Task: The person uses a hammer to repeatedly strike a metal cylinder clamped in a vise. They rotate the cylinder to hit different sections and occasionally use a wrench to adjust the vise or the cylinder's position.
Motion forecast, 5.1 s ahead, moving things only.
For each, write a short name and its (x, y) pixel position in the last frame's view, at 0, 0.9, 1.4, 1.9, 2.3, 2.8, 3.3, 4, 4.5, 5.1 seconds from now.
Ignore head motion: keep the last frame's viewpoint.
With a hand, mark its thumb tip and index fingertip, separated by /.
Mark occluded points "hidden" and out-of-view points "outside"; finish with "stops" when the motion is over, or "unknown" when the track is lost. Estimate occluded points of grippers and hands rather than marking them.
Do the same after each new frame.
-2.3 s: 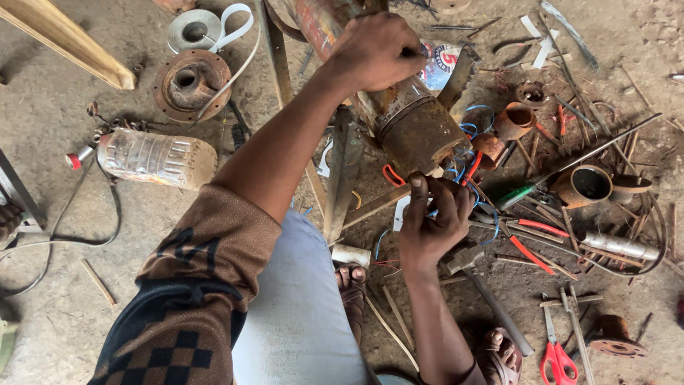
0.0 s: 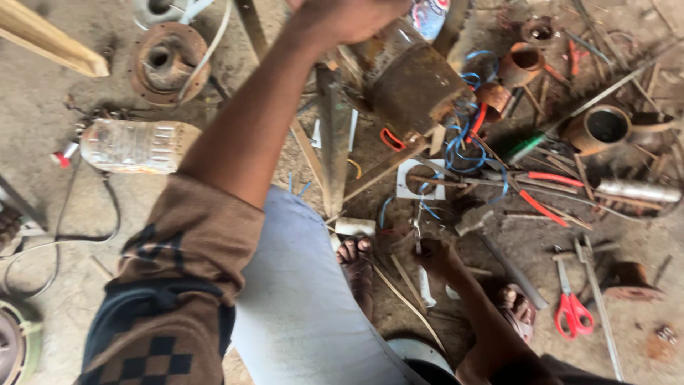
rusty steel cylinder: hidden (359, 25) (362, 25) (370, 24) (364, 19) (362, 30) (358, 22) (343, 48) (423, 33) (421, 33)
silver wrench: (419, 237) (419, 216) (406, 185) (372, 234) (394, 175) (364, 199) (422, 185) (441, 115) (609, 39) (550, 217)
green metal cradle stand: (331, 128) (331, 128) (331, 128) (331, 128) (331, 128) (331, 128) (331, 128) (329, 114) (451, 127) (451, 127)
right hand: (410, 254)/(411, 247) (431, 196)/(408, 189) (422, 167)/(400, 164) (448, 171)/(412, 208) (424, 160)/(395, 179) (379, 153)/(382, 189) (433, 161)/(422, 166) (469, 50)/(460, 68) (576, 23)/(565, 26) (546, 208)/(541, 218)

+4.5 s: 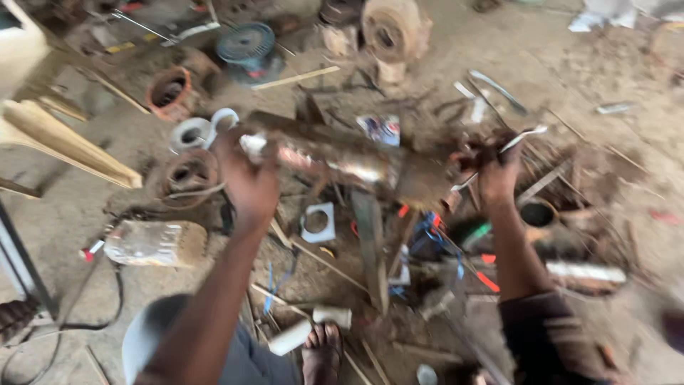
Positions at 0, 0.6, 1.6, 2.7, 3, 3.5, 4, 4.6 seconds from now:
silver wrench: (496, 156) (501, 301) (462, 280) (448, 260) (445, 261) (446, 273) (500, 333) (485, 322)
left hand: (275, 150)/(256, 135) (357, 193)/(369, 131) (357, 191)/(376, 130) (364, 198)/(390, 134) (371, 202)/(388, 132) (372, 200)/(386, 132) (359, 196)/(376, 139) (359, 184)/(370, 134)
right hand: (469, 147)/(465, 148) (496, 292)/(494, 302) (434, 275)/(457, 293) (427, 256)/(427, 271) (423, 260)/(435, 264) (417, 282)/(432, 289) (473, 315)/(491, 338) (456, 325)/(467, 342)

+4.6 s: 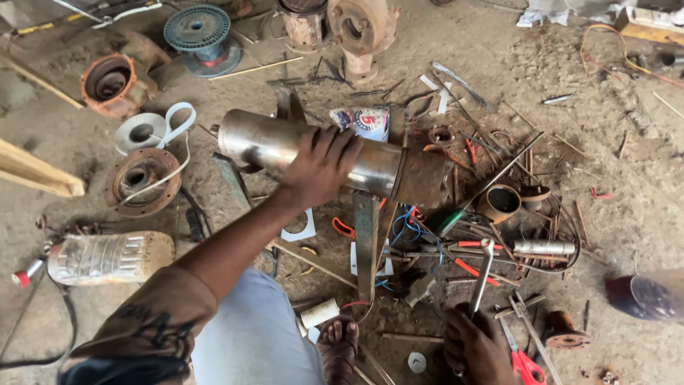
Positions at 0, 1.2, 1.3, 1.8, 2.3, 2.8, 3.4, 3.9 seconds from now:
silver wrench: (474, 306) (435, 251) (443, 260) (470, 252) (437, 245) (495, 231) (437, 264) (433, 250)
left hand: (346, 181)/(359, 132) (353, 183)/(366, 137) (353, 180)/(366, 138) (354, 195)/(365, 137) (360, 197)/(365, 131) (355, 194)/(363, 134) (361, 198)/(364, 131) (360, 197)/(362, 130)
right hand: (448, 311)/(459, 325) (413, 257)/(422, 264) (424, 261)/(425, 265) (462, 252)/(466, 246) (430, 248)/(442, 240) (474, 253)/(484, 242) (428, 238)/(432, 240) (425, 251)/(428, 246)

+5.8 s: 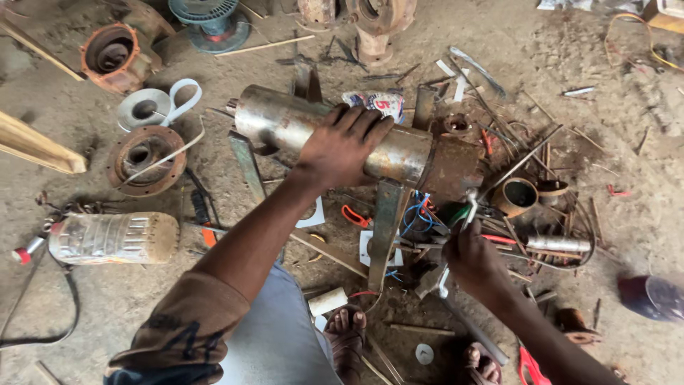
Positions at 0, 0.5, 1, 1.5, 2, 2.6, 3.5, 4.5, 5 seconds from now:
silver wrench: (456, 244) (457, 237) (495, 252) (452, 236) (454, 230) (480, 247) (444, 341) stops
metal-handled hammer: (460, 313) (460, 313) (460, 313) (460, 313) (460, 313) (460, 313) (460, 295) (494, 239) (636, 290)
left hand: (377, 188)/(387, 115) (379, 188)/(387, 113) (377, 185)/(389, 114) (369, 179)/(386, 113) (374, 162)/(402, 114) (371, 156)/(400, 115) (368, 184)/(378, 112) (368, 184)/(377, 107) (371, 187)/(376, 106)
right hand: (451, 246)/(464, 229) (448, 235)/(465, 232) (483, 231)/(486, 244) (445, 233)/(454, 217) (447, 226)/(454, 214) (460, 234)/(478, 244) (461, 307)/(470, 320) (464, 248)/(469, 262) (565, 254)/(550, 268)

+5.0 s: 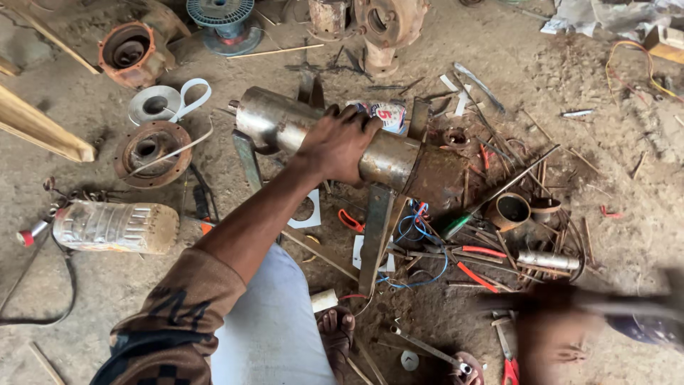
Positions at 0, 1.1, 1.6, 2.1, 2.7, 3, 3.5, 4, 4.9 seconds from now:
rusty steel cylinder: (353, 145) (340, 146) (342, 145) (354, 151) (372, 161) (372, 161) (370, 160) (370, 159) (357, 155)
metal-handled hammer: (609, 306) (471, 252) (621, 309) (601, 283) (525, 256) (574, 274) (478, 255) (587, 308) (477, 278)
left hand: (364, 192)/(373, 115) (339, 186)/(358, 114) (336, 187)/(356, 113) (335, 175)/(359, 113) (358, 195)/(373, 123) (365, 201)/(373, 123) (352, 190)/(371, 121) (357, 191)/(372, 120) (342, 185)/(365, 117)
right hand: (546, 268)/(531, 281) (473, 260)/(465, 261) (655, 295)/(644, 291) (583, 265)/(586, 282) (495, 255)/(498, 262) (542, 279)/(541, 277) (466, 276)/(459, 274) (497, 296)/(495, 299) (484, 302)/(471, 304)

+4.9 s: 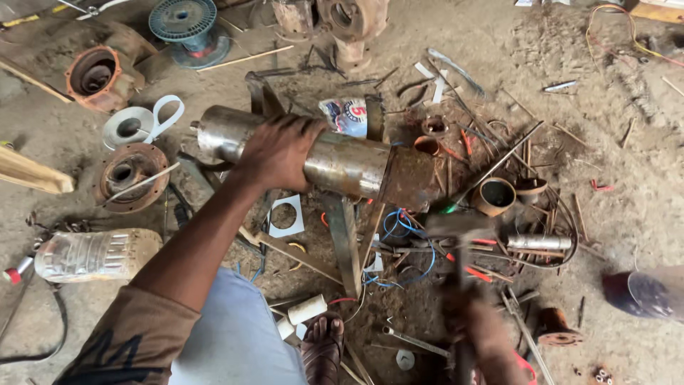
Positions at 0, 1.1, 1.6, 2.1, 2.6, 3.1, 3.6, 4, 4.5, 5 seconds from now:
rusty steel cylinder: (318, 157) (317, 153) (311, 152) (308, 151) (309, 152) (304, 155) (303, 151) (305, 150) (298, 150) (298, 152)
metal-handled hammer: (461, 269) (630, 279) (608, 248) (459, 238) (547, 262) (606, 286) (446, 267) (484, 274) (497, 305) (494, 331)
left hand: (307, 190)/(321, 117) (299, 182)/(316, 113) (296, 181)/(312, 114) (296, 185)/(309, 114) (295, 186)/(309, 115) (291, 183)/(307, 117) (293, 178)/(302, 112) (290, 176)/(303, 113) (290, 186)/(301, 115) (282, 191)/(299, 117)
right hand: (472, 293)/(459, 296) (618, 264)/(610, 257) (582, 252)/(568, 242) (438, 267)/(445, 264) (500, 250)/(500, 264) (566, 271)/(567, 282) (441, 296)/(440, 302) (455, 260)/(457, 272) (486, 301)/(490, 297) (436, 253)/(442, 240)

